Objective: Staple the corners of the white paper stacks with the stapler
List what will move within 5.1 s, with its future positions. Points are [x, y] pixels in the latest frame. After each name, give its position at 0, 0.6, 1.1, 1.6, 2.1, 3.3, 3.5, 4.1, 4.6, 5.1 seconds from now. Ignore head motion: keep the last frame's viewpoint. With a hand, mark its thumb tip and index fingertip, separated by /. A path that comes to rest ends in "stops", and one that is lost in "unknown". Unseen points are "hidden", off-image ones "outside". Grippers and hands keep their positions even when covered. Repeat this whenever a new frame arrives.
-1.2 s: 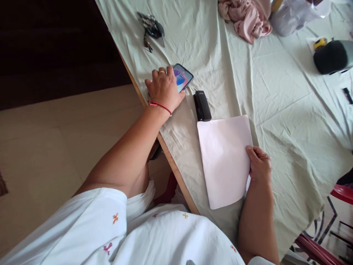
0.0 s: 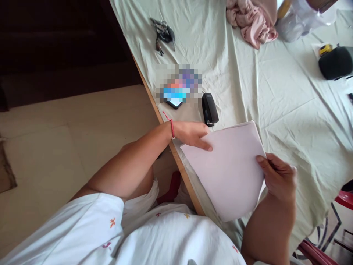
stack of white paper: [227, 169] [250, 138] [257, 157] [241, 138] [231, 166] [230, 156] stops
left hand: [215, 153]/[208, 151] [220, 129]/[203, 131] [207, 136]/[213, 135] [213, 129]/[206, 130] [214, 143]/[210, 146] [204, 132]/[196, 130] [200, 134]/[196, 132] [200, 130]/[197, 130] [199, 135]/[198, 134] [202, 133]/[193, 132]
right hand: [255, 158]/[258, 156] [276, 173]/[280, 163] [263, 168]/[273, 161] [252, 162]/[255, 156] [259, 162]/[273, 150] [253, 154]/[254, 156] [253, 153]/[254, 155] [255, 153]/[255, 160] [255, 153]/[256, 160] [257, 153]/[255, 156]

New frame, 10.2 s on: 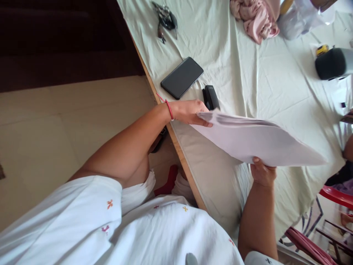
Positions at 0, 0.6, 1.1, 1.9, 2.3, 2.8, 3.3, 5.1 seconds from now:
stack of white paper: [256, 140] [235, 135] [236, 148] [233, 151] [232, 152] [232, 152] [232, 151] [216, 156]
black stapler: [211, 98] [211, 98] [211, 98] [211, 98] [211, 98] [218, 102] [213, 105] [209, 102]
left hand: [212, 128]/[202, 127] [222, 123]/[203, 121] [228, 136]/[207, 129] [211, 132]/[202, 131] [201, 119]/[200, 121] [221, 110]/[220, 106] [217, 112]/[217, 112] [210, 139]/[194, 130]
right hand: [252, 156]/[266, 144] [243, 164]/[244, 163] [275, 161]/[298, 152] [255, 140]/[256, 141] [252, 138]/[254, 140] [252, 138]/[254, 140] [252, 139]/[254, 141] [238, 180]/[236, 174]

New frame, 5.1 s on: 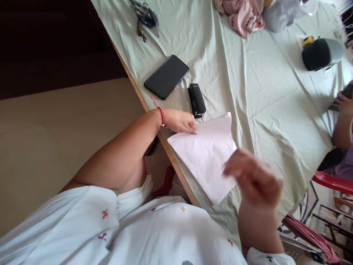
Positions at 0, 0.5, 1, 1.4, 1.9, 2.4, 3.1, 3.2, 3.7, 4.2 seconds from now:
stack of white paper: [207, 155] [214, 158] [214, 160] [217, 162] [217, 152] [218, 149] [225, 147] [227, 147] [220, 149] [220, 150]
left hand: [199, 137]/[182, 130] [199, 137]/[182, 134] [200, 139]/[182, 134] [203, 139]/[185, 132] [192, 128]/[184, 125] [185, 130]/[181, 129] [193, 130]/[192, 127] [193, 132]/[199, 124] [190, 133]/[198, 122] [188, 127]/[188, 128]

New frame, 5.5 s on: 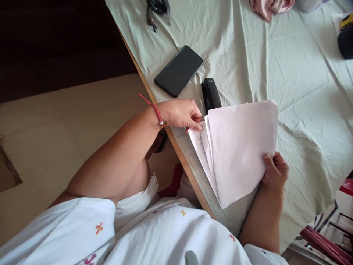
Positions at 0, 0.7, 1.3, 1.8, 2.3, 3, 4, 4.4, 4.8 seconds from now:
stack of white paper: [237, 151] [237, 151] [238, 150] [238, 150] [239, 149] [233, 148] [246, 141] [300, 117] [258, 135]
left hand: [201, 131]/[188, 128] [199, 131]/[192, 130] [195, 136]/[190, 136] [195, 133]/[184, 132] [207, 121]/[195, 127] [204, 122]/[197, 125] [220, 111]/[221, 113] [235, 103]/[230, 101] [217, 127]/[215, 122]
right hand: [264, 154]/[267, 156] [264, 154]/[267, 157] [264, 154]/[267, 157] [264, 154]/[266, 157] [264, 154]/[264, 156] [260, 155]/[262, 155] [291, 174]/[287, 158] [282, 166]/[302, 159] [265, 165]/[277, 159]

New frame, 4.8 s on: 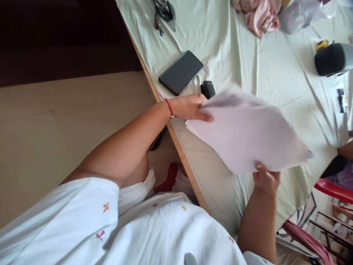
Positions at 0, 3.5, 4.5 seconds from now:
stack of white paper: [248, 134] [263, 140] [273, 152]
left hand: [214, 124]/[212, 120] [201, 126]/[203, 127] [219, 127]/[218, 125]
right hand: [254, 162]/[264, 157] [257, 152]/[271, 144] [262, 164]/[281, 158]

